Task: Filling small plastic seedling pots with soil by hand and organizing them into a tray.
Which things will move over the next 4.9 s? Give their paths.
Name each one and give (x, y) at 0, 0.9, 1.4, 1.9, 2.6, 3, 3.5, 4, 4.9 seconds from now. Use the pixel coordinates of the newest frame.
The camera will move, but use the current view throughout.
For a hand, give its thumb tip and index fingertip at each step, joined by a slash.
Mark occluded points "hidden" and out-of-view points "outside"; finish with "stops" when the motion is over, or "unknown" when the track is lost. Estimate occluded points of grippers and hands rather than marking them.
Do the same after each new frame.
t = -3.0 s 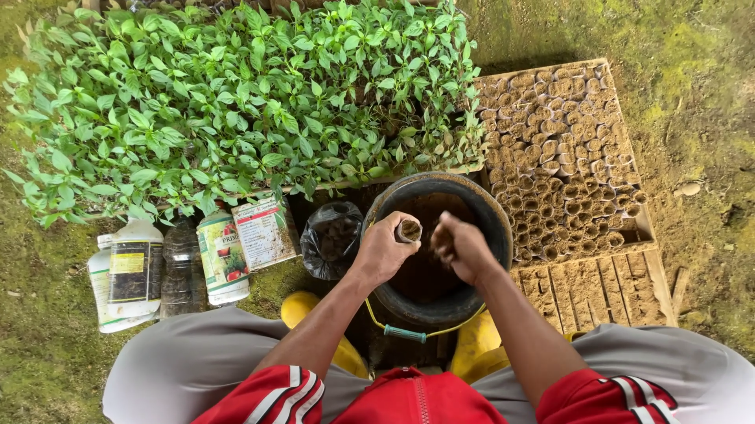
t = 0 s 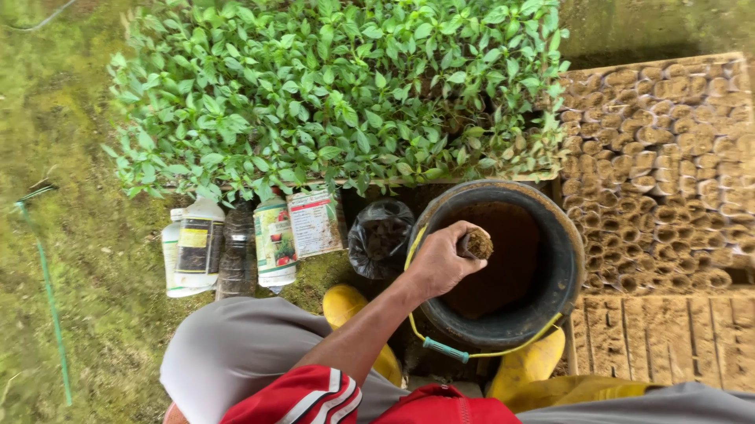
small plastic seedling pot: (477, 244) (475, 244) (492, 250) (709, 206) (738, 262) (707, 266) hidden hidden hidden
left hand: (488, 265)/(488, 240) (485, 262)/(492, 238) (500, 260)/(509, 211) (476, 274)/(474, 220) (442, 271)/(441, 230) (442, 271)/(442, 233) (448, 267)/(453, 233) (449, 258)/(440, 253) (459, 259)/(461, 241)

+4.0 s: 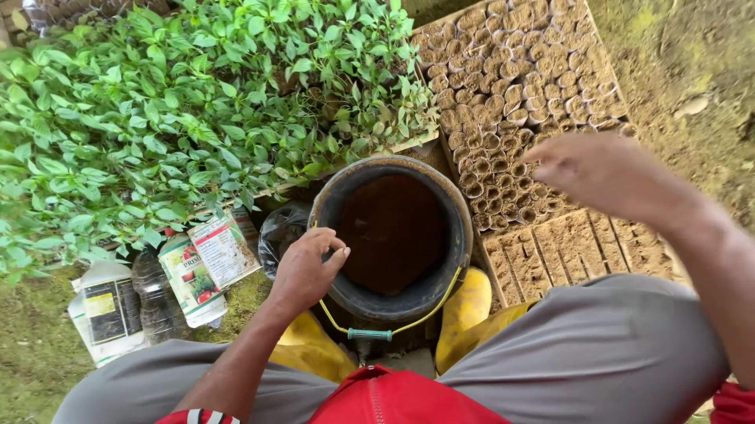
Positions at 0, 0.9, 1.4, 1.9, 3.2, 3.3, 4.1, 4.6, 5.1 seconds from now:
small plastic seedling pot: hidden (382, 229) (376, 240) (375, 238) (367, 232) (368, 231) (367, 223) (356, 231) (361, 238)
left hand: (344, 253)/(337, 250) (350, 251)/(352, 232) (364, 240)/(367, 239) (364, 239)/(366, 237) (367, 238)/(371, 234) (366, 238)/(371, 233) (364, 240)/(366, 220) (367, 259)/(366, 234) (371, 265)/(367, 241)
right hand: (541, 165)/(525, 161) (390, 233)/(388, 235) (388, 232)/(380, 237) (383, 224)/(379, 237) (384, 220)/(379, 228) (384, 221)/(380, 228) (397, 211)/(394, 210) (394, 258)/(413, 251) (383, 231)/(386, 238)

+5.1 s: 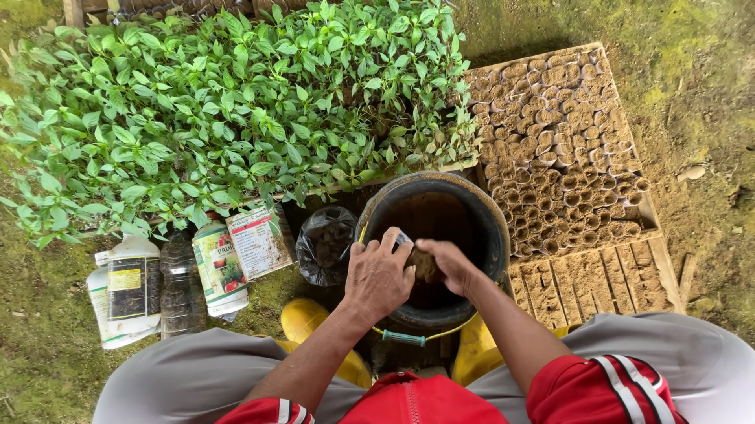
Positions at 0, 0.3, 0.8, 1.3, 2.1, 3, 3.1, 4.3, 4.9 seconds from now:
left hand: (410, 266)/(406, 244) (414, 272)/(410, 252) (415, 274)/(414, 258) (414, 271)/(413, 254) (407, 263)/(411, 244) (417, 262)/(413, 242) (414, 258)/(413, 241) (406, 250)/(406, 226) (409, 256)/(408, 231)
right hand: (416, 239)/(413, 248) (440, 197)/(429, 212) (428, 202)/(420, 222) (421, 226)/(402, 226) (411, 253)/(404, 230) (423, 245)/(403, 231) (435, 239)/(405, 231) (442, 221)/(425, 215) (413, 264)/(411, 266)

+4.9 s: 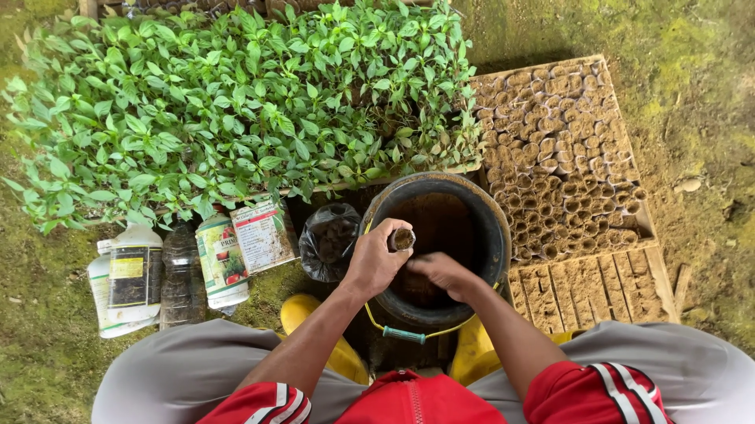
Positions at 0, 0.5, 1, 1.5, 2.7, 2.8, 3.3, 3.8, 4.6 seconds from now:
small plastic seedling pot: (402, 240) (411, 247) (413, 251) (405, 239) (423, 224) (462, 197) (661, 189) (626, 207) (618, 212)
left hand: (411, 252)/(411, 228) (414, 260)/(416, 238) (419, 262)/(416, 242) (413, 253)/(412, 231) (416, 251)/(408, 206) (415, 256)/(409, 212) (414, 278)/(410, 246) (400, 282)/(396, 254) (403, 281)/(402, 255)
right hand: (412, 262)/(410, 265) (444, 184)/(441, 215) (431, 200)/(437, 239) (435, 226)/(411, 234) (444, 217)/(436, 208) (478, 190)/(465, 187) (665, 181)/(661, 185) (632, 207)/(627, 200) (622, 213)/(618, 208)

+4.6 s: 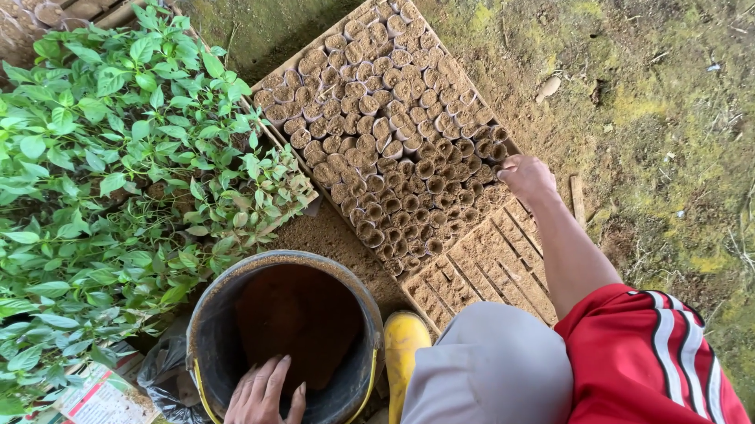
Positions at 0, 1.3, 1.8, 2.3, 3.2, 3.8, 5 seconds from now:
small plastic seedling pot: hidden hidden hidden (282, 350) (257, 380) (251, 385) (254, 378)
left hand: (299, 390)/(285, 360) outside/(233, 390) outside/(234, 391) (252, 412)/(247, 380) (260, 400)/(269, 396) (243, 394)/(259, 390) (233, 401)/(227, 388)
right hand: (504, 175)/(500, 166) (298, 350)/(294, 332) (306, 326)/(301, 313) (283, 352)/(283, 350) (260, 373)/(264, 376) (265, 392)/(245, 372) (276, 366)/(282, 365)

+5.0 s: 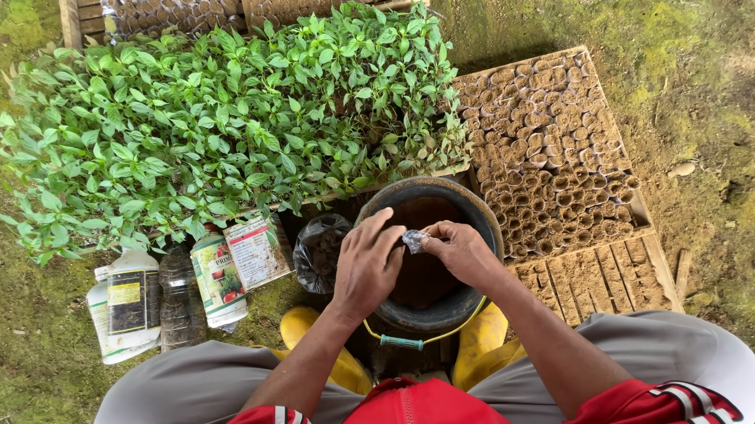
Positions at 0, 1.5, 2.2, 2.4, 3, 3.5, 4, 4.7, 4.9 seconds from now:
small plastic seedling pot: (413, 240) (410, 223) (409, 228) (408, 229) (413, 234) (402, 240) (399, 247) stops
left hand: (400, 244)/(402, 232) (394, 240)/(393, 237) (398, 244)/(408, 229) (395, 250)/(413, 234) (398, 253)/(410, 233) (390, 258)/(403, 246) (389, 265)/(398, 256) (396, 272)/(403, 261) (394, 270)/(404, 261)
right hand: (426, 243)/(426, 247) (403, 243)/(403, 229) (417, 236)/(421, 239) (415, 239)/(420, 238) (421, 237)/(422, 227) (400, 269)/(414, 260) (426, 231)/(421, 239) (420, 199)/(410, 222) (413, 207)/(403, 222)

